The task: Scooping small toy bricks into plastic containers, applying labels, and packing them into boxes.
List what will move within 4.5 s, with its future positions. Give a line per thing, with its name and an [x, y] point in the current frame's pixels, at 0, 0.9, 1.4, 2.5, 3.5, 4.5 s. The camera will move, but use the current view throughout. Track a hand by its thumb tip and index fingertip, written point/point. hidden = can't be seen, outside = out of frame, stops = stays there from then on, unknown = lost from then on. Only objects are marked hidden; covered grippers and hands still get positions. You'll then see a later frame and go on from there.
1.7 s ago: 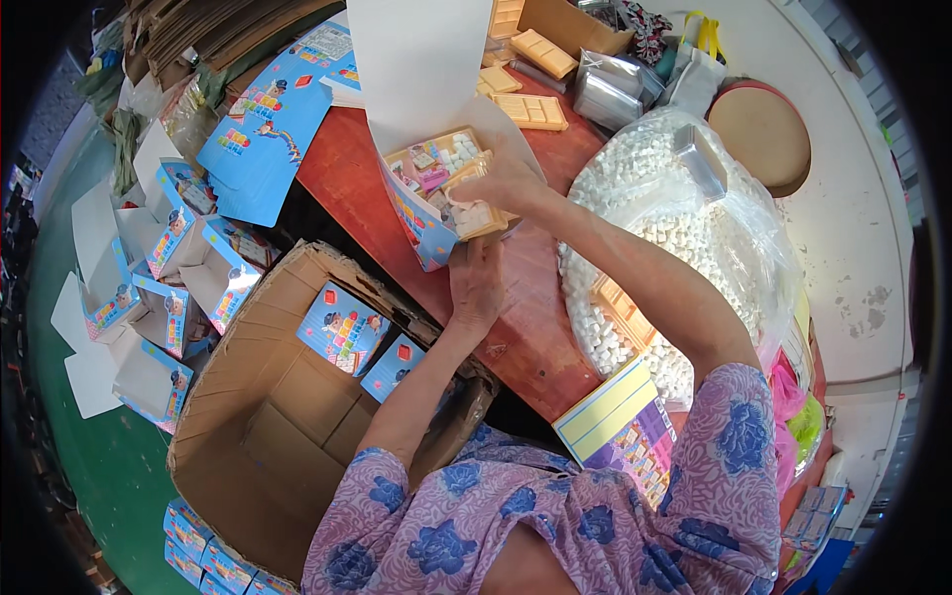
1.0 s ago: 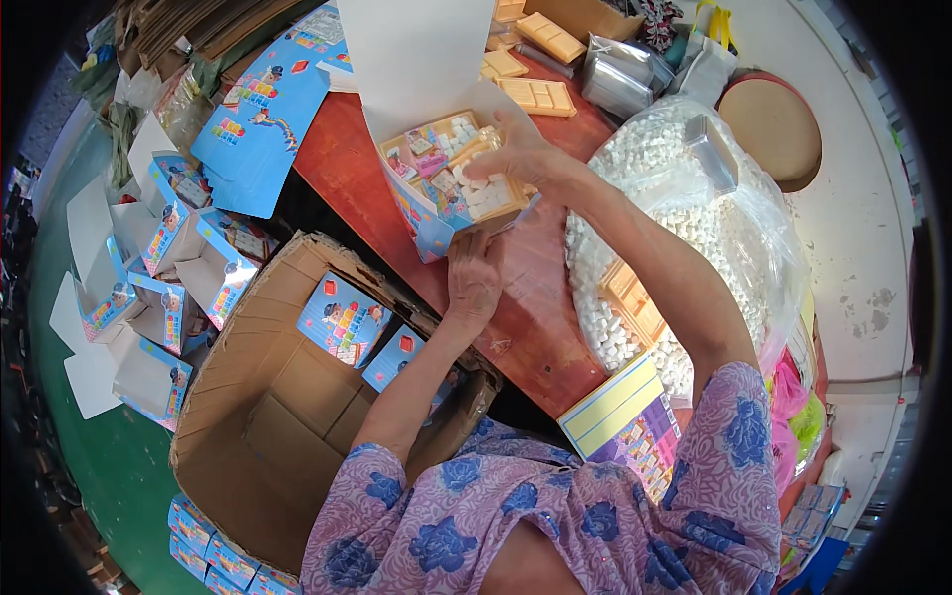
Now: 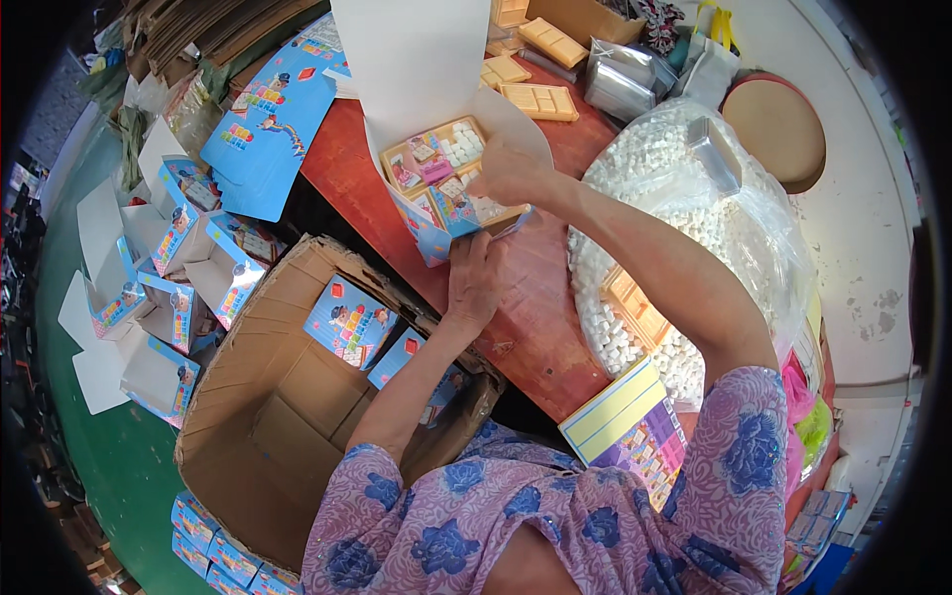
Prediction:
left hand: [500, 263]/[502, 254] [501, 264]/[500, 261] [502, 264]/[499, 260] [518, 259]/[510, 225] [523, 265]/[521, 239] [433, 222]/[401, 190]
right hand: [468, 191]/[492, 161] [478, 208]/[502, 201] [481, 207]/[501, 175] [500, 223]/[475, 150] [487, 210]/[492, 205] [418, 211]/[403, 186]

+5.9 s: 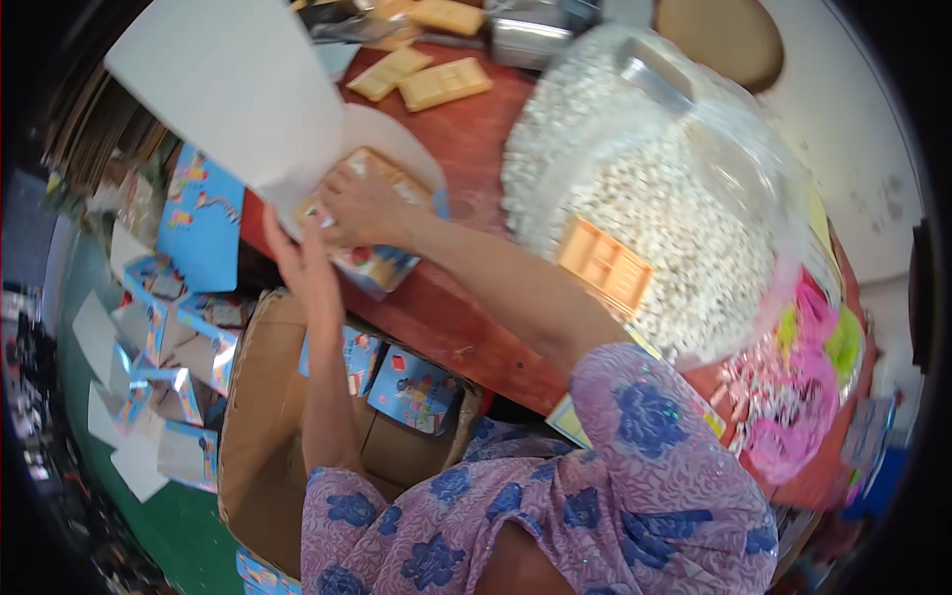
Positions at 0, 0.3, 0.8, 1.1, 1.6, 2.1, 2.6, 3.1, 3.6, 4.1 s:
orange compartment tray: [604, 265] [604, 265] [597, 253] [597, 247] [636, 257] [635, 214] [619, 199] [621, 195] [628, 202] [637, 206]
left hand: [314, 219]/[281, 201] [308, 210]/[273, 197] [556, 319]/[549, 289] [601, 308]/[602, 294] [646, 267]/[642, 260] [649, 230]/[639, 234] [633, 211]/[643, 211] [623, 202]/[641, 205] [627, 206]/[648, 208] [640, 208]/[648, 207]
right hand: [331, 227]/[333, 191] [360, 245]/[356, 222] [611, 300]/[612, 299] [607, 292]/[608, 292] [656, 305]/[667, 287] [676, 240]/[687, 232] [659, 241]/[689, 214] [718, 421]/[725, 423] [726, 397]/[729, 399] [739, 395]/[731, 399]

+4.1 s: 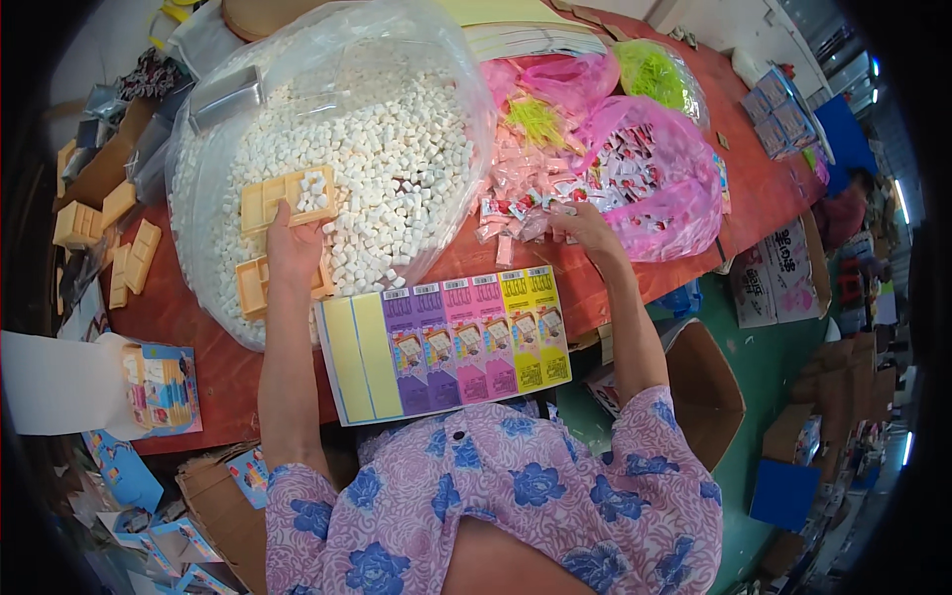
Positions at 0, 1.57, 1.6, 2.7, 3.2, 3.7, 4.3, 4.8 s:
orange compartment tray: [287, 199] [349, 216] [348, 215] [349, 213] [337, 222] [326, 226] [324, 217] [330, 219]
red and white sachet: [562, 208] [328, 182] [328, 182] [334, 182] [322, 193] [310, 199] stops
clear plastic lid: hidden hidden hidden hidden [325, 104] [333, 85] [346, 122] [355, 187]
left hand: [283, 202]/[300, 188] [346, 212]/[353, 193] [346, 213]/[352, 193] [354, 220]/[354, 195] [338, 226]/[344, 199] [326, 232]/[330, 205] [303, 212]/[327, 194] [300, 216]/[332, 193]
right hand: [556, 221]/[554, 231] [330, 192]/[333, 177] [331, 193]/[331, 177] [347, 190]/[354, 186] [362, 135]/[359, 124] [359, 112]/[356, 105] [378, 82]/[363, 84] [376, 148]/[374, 160]

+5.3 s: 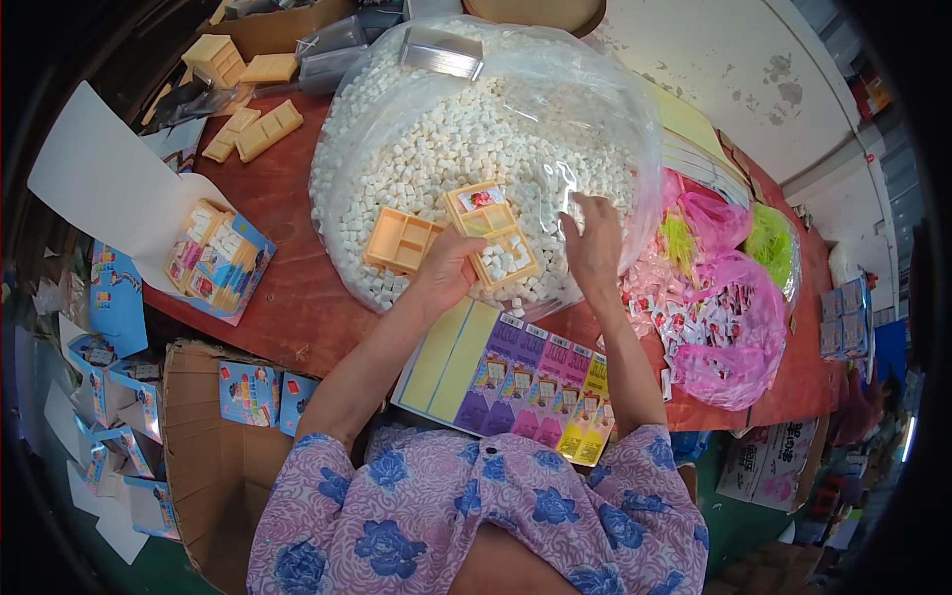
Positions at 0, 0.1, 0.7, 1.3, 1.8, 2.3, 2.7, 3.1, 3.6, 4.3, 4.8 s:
orange compartment tray: [492, 234] [494, 236] [499, 245] [496, 247] [483, 241] [498, 239] [496, 250] [475, 255] [454, 274] [472, 278] [472, 285]
red and white sachet: [480, 198] [482, 200] [498, 207] [493, 209] [477, 204] [493, 197] [491, 211] [468, 220] [449, 238] [460, 244] [467, 253]
clear plastic lid: [555, 201] [548, 186] [557, 188] [556, 203] [539, 195] [504, 230] [496, 245] [475, 253] [454, 273] [470, 277] [471, 283]
purple sticker label: [489, 373] [489, 373] [489, 373] [489, 373] [489, 373] [489, 373] [489, 373] [489, 373] [489, 373] [491, 387] [499, 399]
left hand: [490, 245]/[499, 214] [493, 249]/[503, 217] [500, 259]/[512, 231] [494, 260]/[509, 226] [479, 248]/[488, 219] [474, 214]/[507, 212] [491, 238]/[506, 227] [475, 254]/[479, 230] [451, 276]/[460, 255] [467, 280]/[471, 257] [476, 288]/[476, 274]
right hand: [565, 219]/[580, 200] [531, 231]/[540, 213] [503, 245]/[510, 241] [565, 193]/[577, 188] [547, 190]/[586, 176] [534, 212]/[538, 203] [509, 236]/[516, 217] [536, 313]/[540, 300] [501, 338]/[503, 326] [505, 345]/[500, 328] [531, 424]/[529, 416]

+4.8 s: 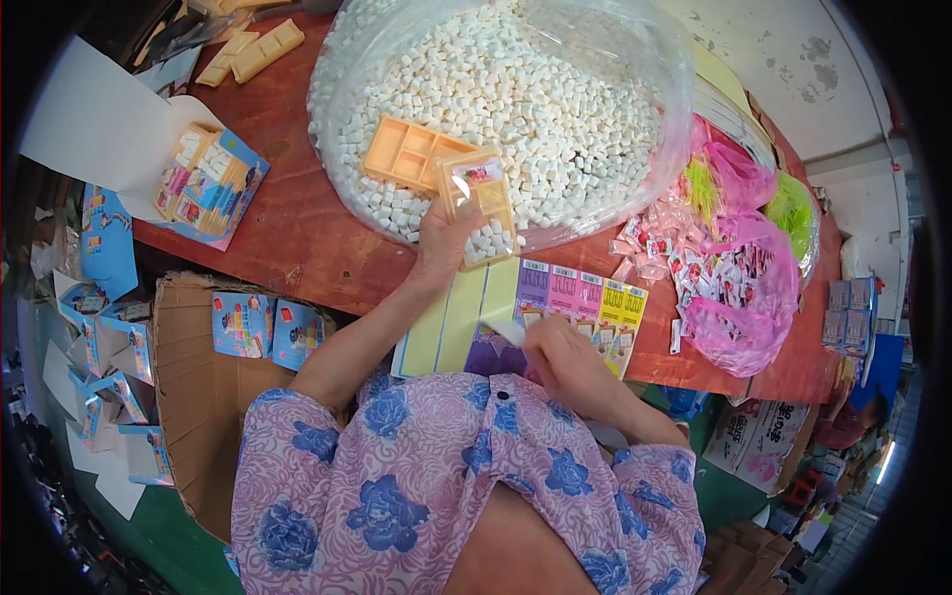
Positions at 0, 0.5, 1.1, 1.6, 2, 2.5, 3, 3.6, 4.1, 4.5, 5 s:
orange compartment tray: [478, 208] [487, 209] [480, 215] [479, 208] [499, 222] [507, 233] [506, 241] [504, 255] [501, 273] [520, 255] [526, 232]
red and white sachet: [474, 174] [478, 170] [468, 177] [473, 177] [489, 187] [497, 191] [508, 201] [521, 221] [530, 239] [552, 230] [541, 211]
clear plastic lid: [478, 205] [487, 206] [480, 212] [479, 205] [497, 215] [507, 231] [506, 239] [504, 255] [501, 273] [520, 255] [526, 232]
purple sticker label: [503, 333] [501, 327] [502, 327] [653, 500] [558, 220] [525, 217] [518, 234] [513, 256] [505, 259] [524, 246] [524, 239]
left hand: [482, 212]/[483, 197] [489, 212]/[492, 186] [478, 215]/[476, 189] [483, 215]/[477, 196] [505, 223]/[506, 199] [507, 232]/[505, 211] [503, 243]/[505, 221] [503, 251]/[516, 235] [500, 240]/[517, 239] [505, 251]/[490, 223] [495, 242]/[502, 232]
right hand: [535, 362]/[534, 353] [608, 222]/[612, 216] [515, 292]/[527, 246] [719, 428]/[714, 423] [586, 195]/[604, 174] [555, 207]/[579, 190] [539, 239]/[610, 170] [550, 258]/[562, 221] [529, 280]/[519, 275] [542, 268]/[532, 258] [543, 260]/[559, 233]

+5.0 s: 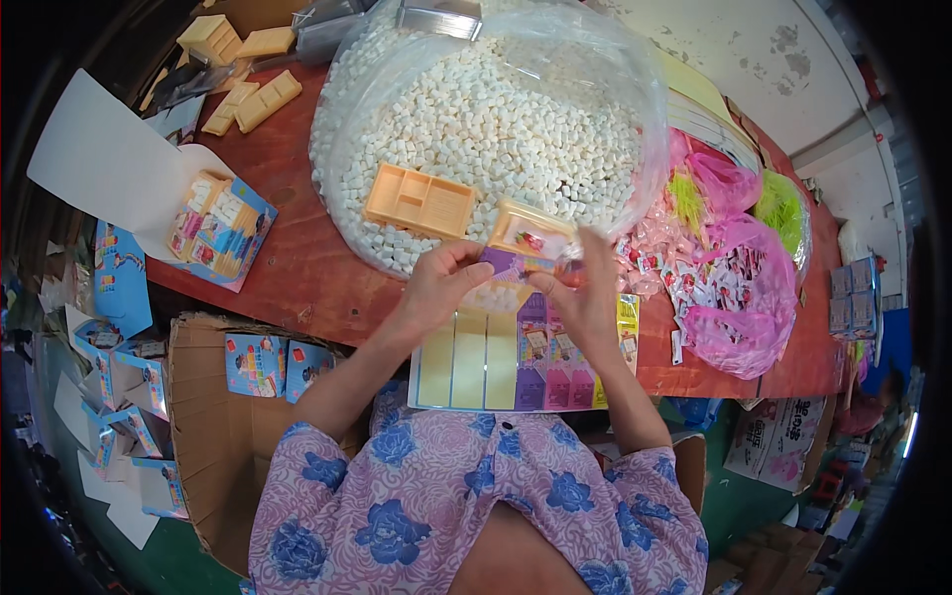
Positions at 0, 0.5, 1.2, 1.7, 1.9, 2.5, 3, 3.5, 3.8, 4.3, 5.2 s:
orange compartment tray: [521, 260] [531, 309] [519, 363] [484, 364] [407, 306] [314, 266] stops
red and white sachet: [533, 239] hidden hidden hidden [409, 287] [310, 235] stops
clear plastic lid: [521, 260] hidden hidden hidden [407, 306] [314, 266] stops
purple sticker label: [518, 266] [501, 293] [473, 337] [417, 319] [399, 313] [309, 259] stops
sheet of colorful sticker labels: [524, 348] [524, 348] [524, 348] [524, 348] [524, 348] [524, 348] [515, 336] [516, 344] [517, 342] [519, 342] [503, 353]
left hand: [492, 272]/[499, 263] [483, 300]/[491, 286] [479, 350]/[486, 322] [442, 351]/[445, 339] [389, 325]/[392, 311] [310, 280]/[294, 263] [474, 348]/[479, 319] [478, 361]/[486, 337] [495, 298]/[498, 275] [499, 278]/[503, 267] [510, 290]/[523, 274]
right hand: [539, 286]/[553, 259] [539, 321]/[537, 289] [507, 386]/[493, 344] [468, 377]/[462, 344] [503, 324]/[498, 298] [527, 272]/[524, 264] [524, 274]/[520, 265] [542, 254]/[541, 241] [544, 256]/[540, 245] [559, 248]/[560, 241] [465, 232]/[466, 232]

